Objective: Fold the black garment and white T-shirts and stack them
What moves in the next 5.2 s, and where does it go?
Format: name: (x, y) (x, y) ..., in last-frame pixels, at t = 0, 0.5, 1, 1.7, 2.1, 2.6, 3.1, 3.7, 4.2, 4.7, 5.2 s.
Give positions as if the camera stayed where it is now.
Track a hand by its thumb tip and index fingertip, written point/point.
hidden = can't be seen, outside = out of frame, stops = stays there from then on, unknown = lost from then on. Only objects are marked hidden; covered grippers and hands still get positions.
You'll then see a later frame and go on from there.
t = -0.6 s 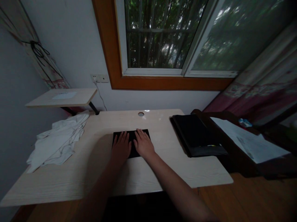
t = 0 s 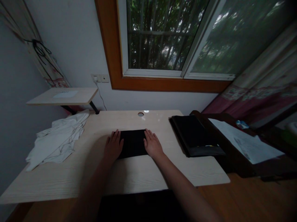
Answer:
left hand: (122, 140)/(122, 132) (110, 142)/(113, 134) (108, 141)/(110, 135) (109, 140)/(111, 136) (113, 142)/(113, 136) (112, 143)/(113, 136) (111, 143)/(113, 136) stops
right hand: (145, 139)/(144, 132) (153, 139)/(148, 133) (155, 137)/(152, 133) (153, 137)/(150, 134) (150, 138)/(149, 134) stops

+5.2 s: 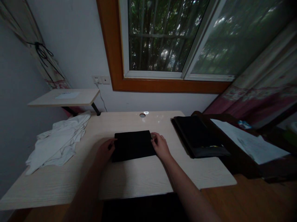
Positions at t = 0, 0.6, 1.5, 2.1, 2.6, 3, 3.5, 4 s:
black folded garment: (133, 146) (132, 145) (139, 142) (140, 144) (139, 146) (137, 151) stops
left hand: (113, 145)/(116, 140) (115, 143)/(118, 142) (130, 152)/(135, 149) (127, 147)/(130, 144) (123, 140)/(122, 134) (127, 137)/(121, 130) (130, 136)/(120, 127) (129, 137)/(119, 125)
right hand: (153, 141)/(151, 134) (139, 160)/(138, 154) (151, 138)/(148, 135) (151, 139)/(148, 133) (149, 141)/(146, 138) (147, 143)/(144, 141) (147, 144)/(144, 140) (144, 138)/(142, 133)

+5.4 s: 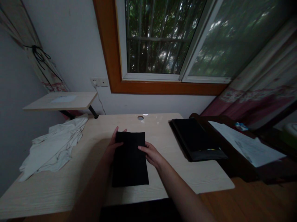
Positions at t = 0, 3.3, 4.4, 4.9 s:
black folded garment: (130, 157) (197, 131) (198, 133) (197, 135)
left hand: (123, 143)/(118, 128) (124, 140)/(121, 129) (124, 140)/(123, 131) (124, 140)/(124, 131)
right hand: (139, 148)/(136, 143) (202, 129)/(203, 120) (204, 127)/(205, 120) (179, 124)/(177, 120)

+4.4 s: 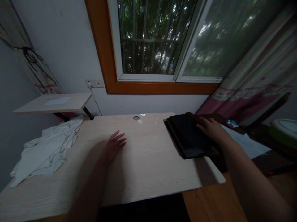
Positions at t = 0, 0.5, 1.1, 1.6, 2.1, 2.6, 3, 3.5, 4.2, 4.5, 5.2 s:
right hand: (197, 125)/(197, 118) (173, 123)/(171, 119) (178, 135)/(177, 125) (184, 142)/(182, 132) (178, 121)/(178, 118) (183, 129)/(180, 123) (189, 140)/(185, 132) (187, 150)/(183, 146) (147, 147)/(142, 145) stops

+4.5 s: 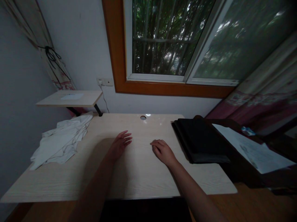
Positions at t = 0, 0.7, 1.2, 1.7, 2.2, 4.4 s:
white T-shirt: (60, 141) (60, 141) (61, 140) (65, 140) (82, 140) (159, 140)
white T-shirt: hidden hidden hidden hidden (70, 160) (124, 150)
left hand: (125, 138)/(126, 132) (125, 139)/(126, 133) (82, 133)/(79, 127) (79, 140)/(70, 132) (91, 142)/(86, 136) (108, 152)/(109, 145)

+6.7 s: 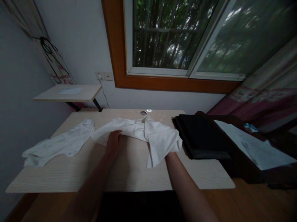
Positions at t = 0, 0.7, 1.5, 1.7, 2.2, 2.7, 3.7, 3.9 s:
white T-shirt: (144, 133) (134, 131) (134, 136) (134, 137) (134, 137) (135, 138) (133, 142) (134, 142)
left hand: (120, 135)/(123, 132) (98, 134)/(101, 133) unknown

